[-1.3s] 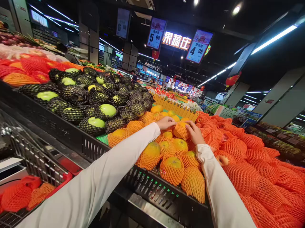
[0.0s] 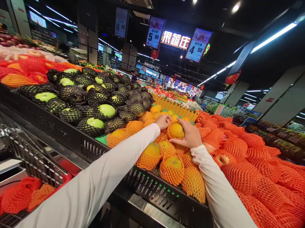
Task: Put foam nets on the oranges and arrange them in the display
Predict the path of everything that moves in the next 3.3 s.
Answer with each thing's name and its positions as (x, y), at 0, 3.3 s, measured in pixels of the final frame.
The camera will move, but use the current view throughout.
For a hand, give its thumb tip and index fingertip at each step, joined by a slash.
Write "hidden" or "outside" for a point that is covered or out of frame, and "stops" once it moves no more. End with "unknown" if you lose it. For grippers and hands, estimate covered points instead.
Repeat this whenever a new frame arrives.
left hand: (170, 124)/(171, 121) (166, 118)/(169, 117)
right hand: (170, 140)/(176, 119) (178, 112)/(182, 114)

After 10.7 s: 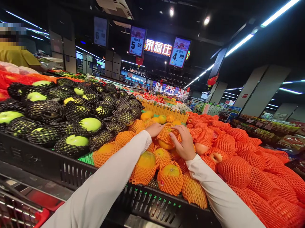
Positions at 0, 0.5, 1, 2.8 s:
orange: (167, 140) (169, 140) (167, 140) (171, 134)
right hand: (170, 134)/(170, 130) (176, 131)/(175, 134) (163, 140)/(165, 141) (163, 144)/(178, 122)

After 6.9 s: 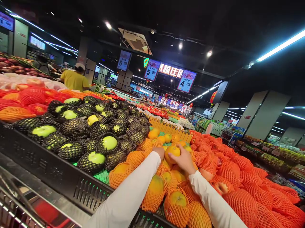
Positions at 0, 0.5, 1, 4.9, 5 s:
right hand: (169, 152)/(175, 147) (173, 152)/(177, 154) (174, 152)/(179, 153) (170, 157)/(173, 147) (170, 157)/(174, 147)

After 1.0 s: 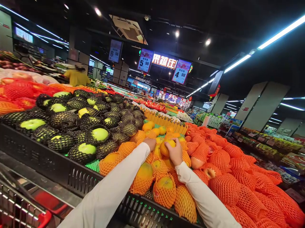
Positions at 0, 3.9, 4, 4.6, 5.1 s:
right hand: (165, 142)/(171, 143) (162, 147)/(166, 138) (162, 147)/(166, 138) (162, 148)/(165, 136) (160, 145)/(171, 135)

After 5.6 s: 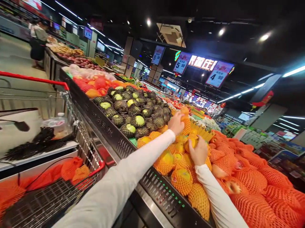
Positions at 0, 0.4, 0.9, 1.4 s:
orange foam net: (184, 120) (183, 133) (184, 129) (192, 135)
left hand: (178, 125)/(183, 119) (181, 139)/(183, 131) (186, 136)/(186, 136) (191, 130)/(193, 130)
right hand: (189, 140)/(196, 135) (189, 141)/(194, 137) (193, 140)/(206, 134) (190, 142)/(201, 134)

